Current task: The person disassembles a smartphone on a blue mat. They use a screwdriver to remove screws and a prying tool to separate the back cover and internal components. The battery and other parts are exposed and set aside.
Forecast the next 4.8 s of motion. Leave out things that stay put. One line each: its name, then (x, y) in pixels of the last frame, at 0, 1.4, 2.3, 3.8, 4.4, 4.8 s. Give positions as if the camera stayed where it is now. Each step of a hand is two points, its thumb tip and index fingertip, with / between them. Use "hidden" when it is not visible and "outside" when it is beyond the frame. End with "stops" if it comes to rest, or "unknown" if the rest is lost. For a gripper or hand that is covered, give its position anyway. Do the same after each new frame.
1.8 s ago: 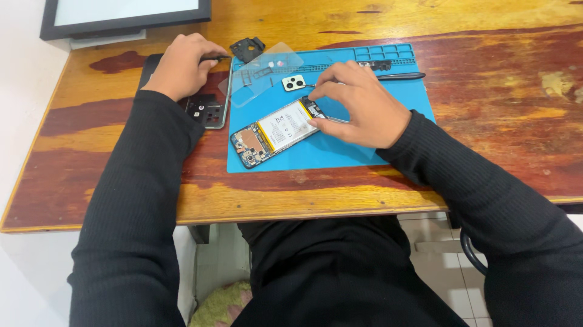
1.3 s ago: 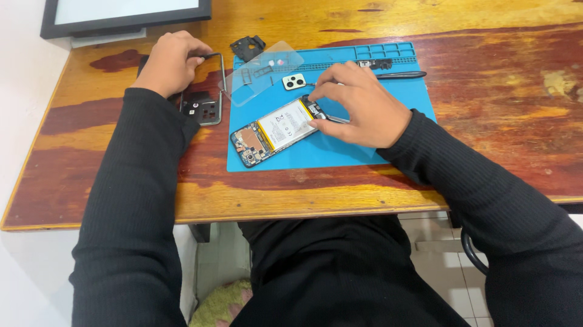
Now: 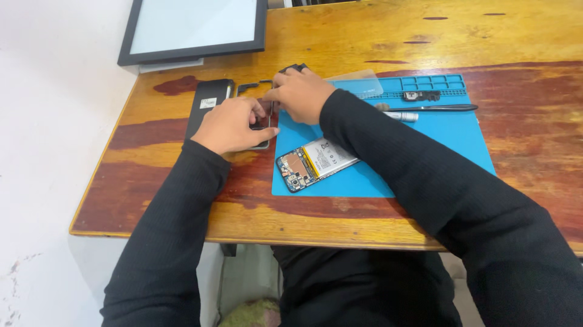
right hand: (285, 105)/(264, 98) (276, 107)/(265, 106) (278, 109)/(270, 109) (273, 110)/(264, 107) stops

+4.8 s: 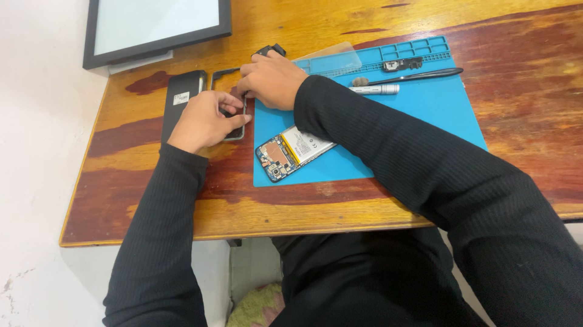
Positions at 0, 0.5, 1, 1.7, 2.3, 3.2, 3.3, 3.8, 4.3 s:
left hand: (247, 122)/(238, 109) (248, 121)/(238, 111) (247, 119)/(239, 110) (215, 97)/(206, 89) (221, 108)/(208, 95) (240, 151)/(233, 115) (241, 150)/(232, 110) stops
right hand: (249, 95)/(239, 92) (249, 96)/(239, 92) (249, 96)/(238, 93) (248, 101)/(239, 107) (253, 85)/(234, 87) (255, 86)/(241, 85) (256, 85)/(241, 85) (258, 87)/(244, 90) (259, 86)/(246, 89)

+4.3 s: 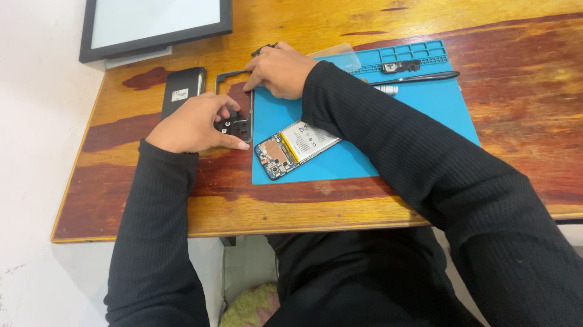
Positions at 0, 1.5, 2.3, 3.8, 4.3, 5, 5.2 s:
opened phone with exposed battery: (295, 147) (289, 151) (299, 162) (303, 165) stops
small black speaker module: (400, 67) (400, 67) (397, 65) (317, 123) (372, 56) (393, 67) (394, 63)
left hand: (245, 151)/(236, 111) (271, 178)/(286, 132) (282, 186)/(299, 140) (290, 189)/(301, 142) (290, 188)/(300, 136) (281, 295)/(276, 285) (289, 297)/(292, 294)
right hand: (260, 86)/(247, 89) (390, 105)/(392, 93) (410, 67)/(414, 59) (326, 113)/(324, 108) (383, 44)/(385, 43) (393, 72)/(401, 60) (389, 72)/(400, 59)

